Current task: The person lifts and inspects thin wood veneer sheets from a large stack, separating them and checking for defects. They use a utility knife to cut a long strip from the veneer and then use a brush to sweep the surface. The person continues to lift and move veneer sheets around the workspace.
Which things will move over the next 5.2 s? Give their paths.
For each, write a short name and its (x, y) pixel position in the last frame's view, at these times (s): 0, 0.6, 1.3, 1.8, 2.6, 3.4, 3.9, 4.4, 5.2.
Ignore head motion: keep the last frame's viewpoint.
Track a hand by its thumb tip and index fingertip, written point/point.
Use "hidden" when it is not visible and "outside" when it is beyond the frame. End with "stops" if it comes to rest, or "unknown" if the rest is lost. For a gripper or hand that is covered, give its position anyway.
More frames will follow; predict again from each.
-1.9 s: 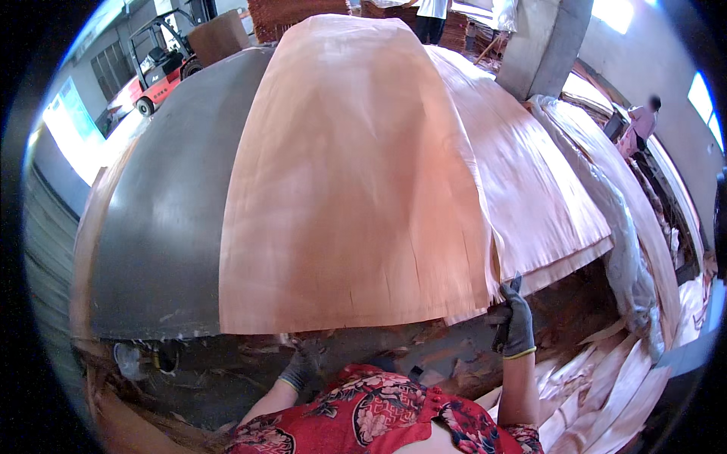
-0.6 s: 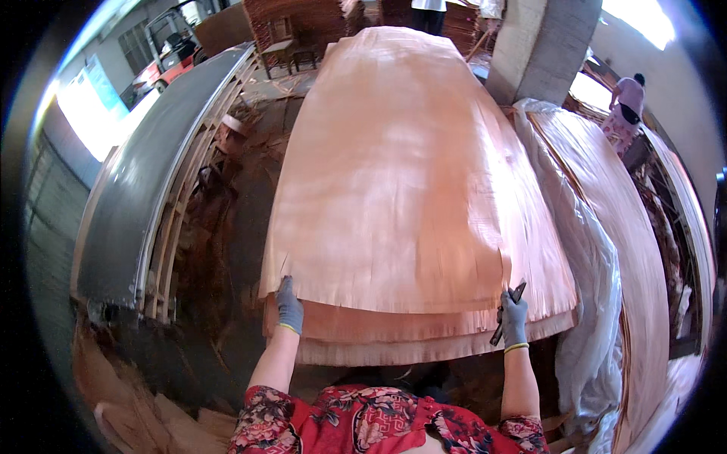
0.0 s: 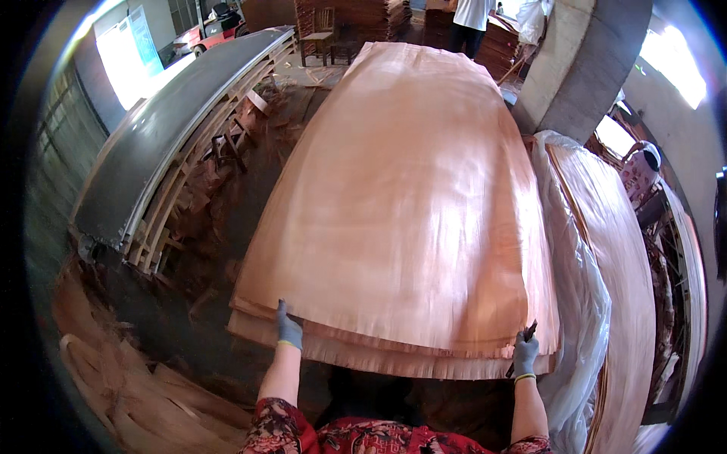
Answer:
large thin wood veneer sheet: (403, 199) (385, 212) (384, 213) (374, 222) (382, 259) (392, 245) (425, 220) stops
black utility knife: (524, 344) (522, 351) (522, 337) (523, 341) (530, 346) (511, 361) (514, 417) (549, 440) (469, 315)
long bamboo stick: hidden hidden hidden hidden hidden hidden (533, 289) (560, 297) (470, 254)
left hand: (282, 298)/(290, 294) (267, 307)/(277, 301) (273, 311)/(276, 310) (279, 320)/(285, 320) (295, 316)/(296, 325) (309, 330)/(284, 316) (342, 344)/(330, 324) unknown
right hand: (521, 331)/(519, 333) (514, 344)/(517, 341) (517, 322)/(518, 323) (518, 327)/(516, 332) (526, 326)/(527, 329) (497, 359)/(516, 348) (509, 414)/(514, 414) (548, 433)/(549, 435) (463, 312)/(471, 310)

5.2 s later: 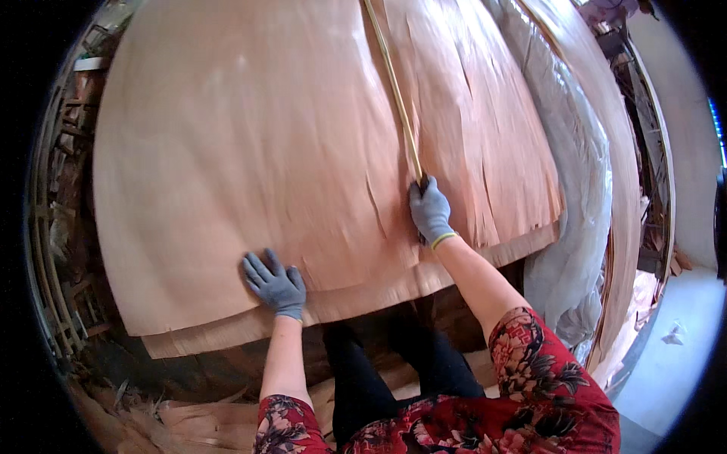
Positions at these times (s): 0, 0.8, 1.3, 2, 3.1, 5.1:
black utility knife: (424, 187) (430, 160) stops
long bamboo stick: (395, 91) (429, 164) stops
bundle of thin veneer sheets: (505, 204) (505, 204) (505, 204) (505, 204) (505, 204) (488, 138)
left hand: (291, 265)/(267, 249) (283, 267)/(253, 253) (274, 271)/(250, 258) (284, 240)/(268, 226) (303, 254)/(268, 229) (496, 160)/(495, 149)
right hand: (414, 186)/(424, 179) (458, 199)/(450, 178) (465, 196)/(454, 182) (462, 200)/(465, 182) (521, 218)/(526, 214) (501, 167)/(505, 149)

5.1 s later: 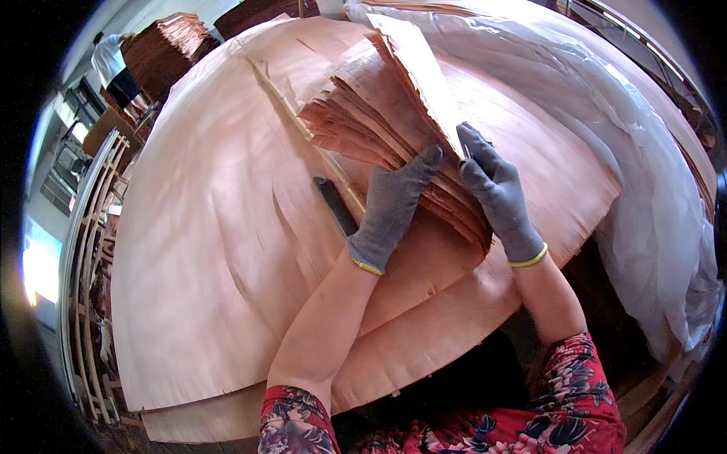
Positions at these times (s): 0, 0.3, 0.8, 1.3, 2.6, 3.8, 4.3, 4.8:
left hand: (438, 151)/(434, 140) (447, 151)/(439, 137) (432, 153)/(420, 139) (419, 156)/(408, 145) (436, 157)/(434, 149) stops
right hand: (461, 160)/(460, 134) (467, 159)/(461, 137) (463, 157)/(456, 151) (480, 150)/(464, 143) (466, 163)/(461, 150) (452, 166)/(466, 141) (451, 164)/(469, 141) (450, 152)/(468, 143)

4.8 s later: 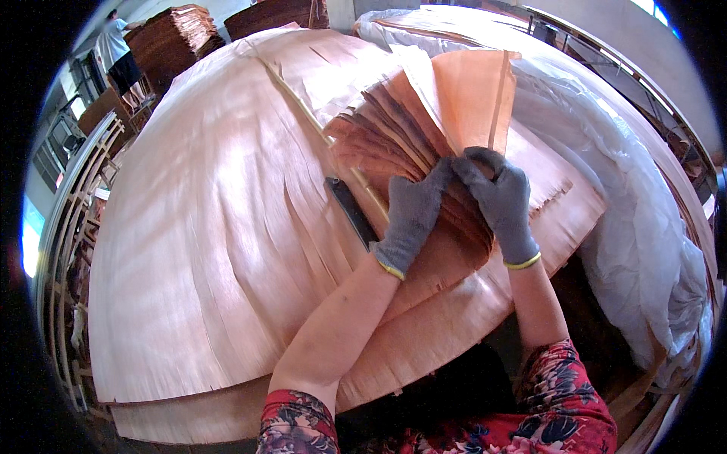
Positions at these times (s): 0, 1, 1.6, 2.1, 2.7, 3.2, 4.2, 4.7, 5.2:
bundle of thin veneer sheets: (403, 127) (402, 132) (405, 133) (406, 132) (402, 146) (403, 132) (419, 130) (412, 129) (414, 131)
right hand: (460, 162)/(473, 157) (470, 166)/(481, 148) (487, 163)/(491, 135) (477, 171)/(478, 152) (528, 162)/(537, 134) (466, 183)/(476, 163) (499, 171)/(499, 145) (480, 173)/(488, 159) (495, 177)/(489, 151)

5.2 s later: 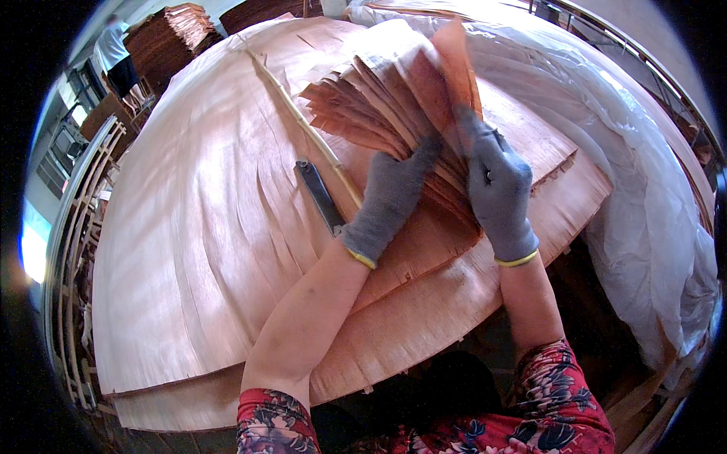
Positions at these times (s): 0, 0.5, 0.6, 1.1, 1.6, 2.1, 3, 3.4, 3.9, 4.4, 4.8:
right hand: (477, 150)/(467, 120) (464, 147)/(470, 127) (469, 145)/(475, 126) (454, 152)/(460, 136) (457, 151)/(461, 141) (481, 148)/(469, 112) (455, 150)/(475, 131) (485, 144)/(488, 114) (472, 148)/(475, 131) (475, 145)/(478, 127) (482, 155)/(468, 114)

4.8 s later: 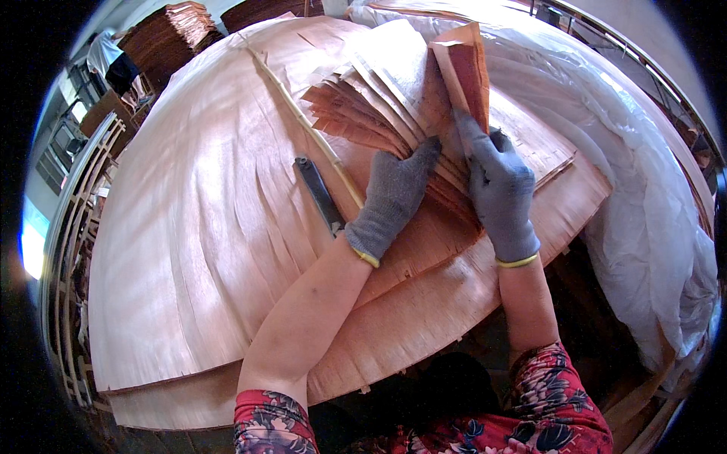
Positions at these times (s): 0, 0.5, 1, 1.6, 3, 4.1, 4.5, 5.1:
bundle of thin veneer sheets: (381, 102) (378, 107) (388, 105) (396, 96) (398, 103) (398, 95) (400, 98) (404, 94)
left hand: (432, 142)/(430, 142) (434, 140)/(435, 140) (437, 144)/(433, 134) (442, 141)/(437, 128) (434, 143)/(430, 139) (449, 148)/(440, 132) (451, 149)/(436, 130) (437, 142)/(432, 130)
right hand: (482, 154)/(468, 112) (447, 156)/(459, 139) (496, 141)/(497, 128) (458, 152)/(464, 139) (471, 147)/(478, 131) (459, 156)/(462, 142) (480, 147)/(476, 123) (461, 153)/(473, 133)

